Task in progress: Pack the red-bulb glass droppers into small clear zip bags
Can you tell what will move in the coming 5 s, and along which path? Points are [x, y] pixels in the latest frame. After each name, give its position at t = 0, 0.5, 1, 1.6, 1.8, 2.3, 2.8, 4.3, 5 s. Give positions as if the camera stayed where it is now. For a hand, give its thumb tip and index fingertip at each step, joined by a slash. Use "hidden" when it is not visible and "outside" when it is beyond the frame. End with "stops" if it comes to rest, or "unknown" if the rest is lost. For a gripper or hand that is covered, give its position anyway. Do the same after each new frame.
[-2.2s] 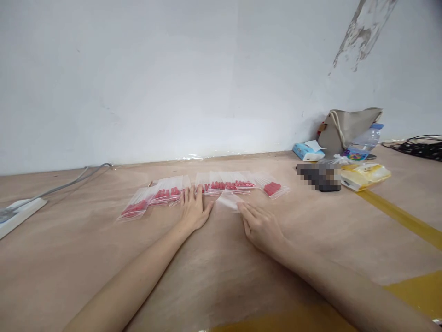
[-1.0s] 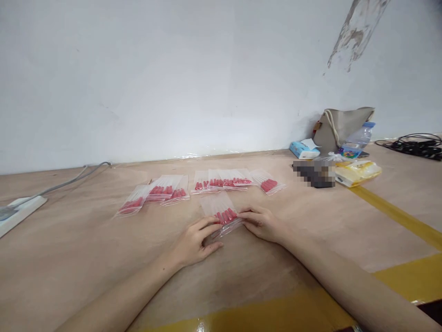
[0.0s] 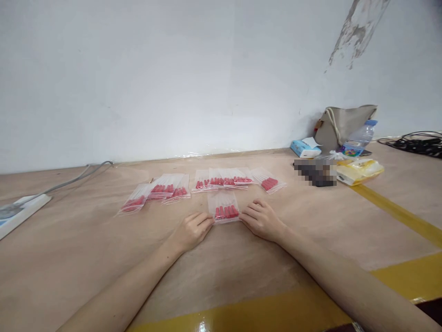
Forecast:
clear zip bag of red droppers: [224, 208] [222, 206] [224, 209] [226, 211] [228, 209] [261, 165] [253, 176] stops
clear zip bag of red droppers: [268, 182] [268, 182] [268, 182] [268, 182] [268, 182] [268, 182] [269, 183] [225, 213] [227, 208]
left hand: [212, 223]/[215, 224] [215, 224]/[216, 225] [213, 225]/[214, 227] [216, 229]/[219, 230] [213, 226]/[220, 214] [214, 223]/[219, 214] [215, 225]/[220, 217] [217, 237]/[223, 232] [217, 228]/[224, 223]
right hand: [243, 217]/[242, 220] [222, 221]/[222, 224] [240, 218]/[239, 222] [232, 224]/[228, 212] [241, 218]/[230, 210] [267, 170]/[261, 167] [273, 179]/[275, 180] [244, 242]/[242, 221] [241, 219]/[240, 221]

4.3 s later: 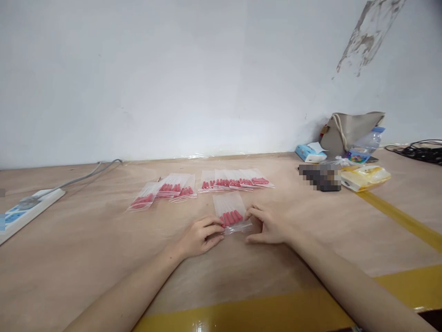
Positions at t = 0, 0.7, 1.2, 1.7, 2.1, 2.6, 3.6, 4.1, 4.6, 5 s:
clear zip bag of red droppers: [231, 213] [232, 208] [231, 207] [230, 207] [231, 205] [230, 205] [229, 208] [225, 210] [235, 208] [247, 165]
left hand: [222, 236]/[227, 232] [222, 227]/[228, 223] [218, 223]/[221, 224] [219, 221]/[220, 222] [219, 223]/[224, 221] [218, 223]/[224, 221] [221, 224]/[225, 225] [216, 224]/[218, 225] [217, 221]/[219, 212] [169, 193]/[176, 186]
right hand: [248, 242]/[246, 222] [245, 220]/[245, 222] [249, 220]/[246, 223] [239, 219]/[238, 217] [227, 218]/[227, 220] [230, 220]/[228, 219] [230, 222]/[228, 223] [244, 217]/[246, 220] [247, 217]/[234, 210] [253, 170]/[247, 165]

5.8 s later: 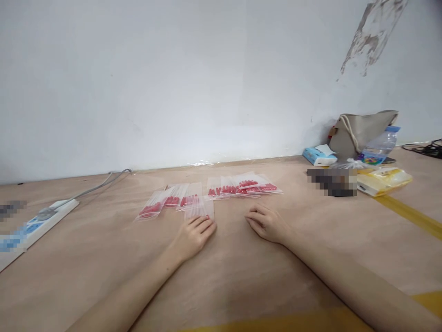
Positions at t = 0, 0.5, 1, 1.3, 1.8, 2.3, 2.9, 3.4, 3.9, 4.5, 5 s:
clear zip bag of red droppers: [200, 211] [226, 223] [230, 218] [230, 219] [230, 218] [226, 214] [227, 219] [228, 216] [205, 215] [211, 187] [210, 188]
left hand: [209, 228]/[216, 225] [224, 244]/[225, 226] [217, 235]/[222, 233] [217, 238]/[220, 236] [218, 234]/[219, 236] [217, 234]/[220, 234] [218, 236]/[219, 237] [216, 229]/[217, 217] [205, 217]/[204, 207] [210, 186]/[205, 179] [191, 205]/[196, 203]
right hand: [251, 220]/[246, 220] [246, 233]/[241, 226] [248, 226]/[246, 228] [247, 229]/[249, 232] [248, 226]/[253, 234] [223, 229]/[227, 234] [245, 227]/[245, 231] [249, 225]/[247, 229] [244, 238]/[236, 228] [247, 235]/[243, 232] [248, 235]/[243, 233]

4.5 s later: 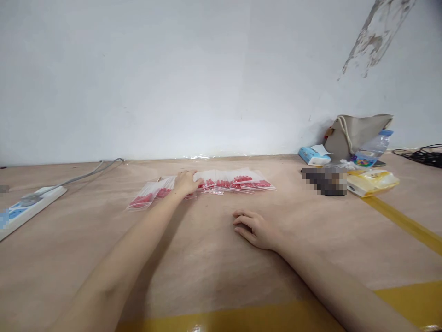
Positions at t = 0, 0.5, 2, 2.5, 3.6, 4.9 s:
clear zip bag of red droppers: [184, 190] [185, 191] [224, 209] [224, 209] [222, 210] [190, 184]
left hand: [204, 180]/[200, 174] [184, 198]/[189, 197] [210, 225]/[215, 223] [210, 224]/[211, 225] [208, 224]/[209, 227] [181, 185]/[180, 180]
right hand: [239, 230]/[234, 227] [239, 229]/[235, 227] [242, 221]/[236, 221] [242, 220]/[240, 223] [235, 220]/[241, 223] [235, 226]/[232, 223]

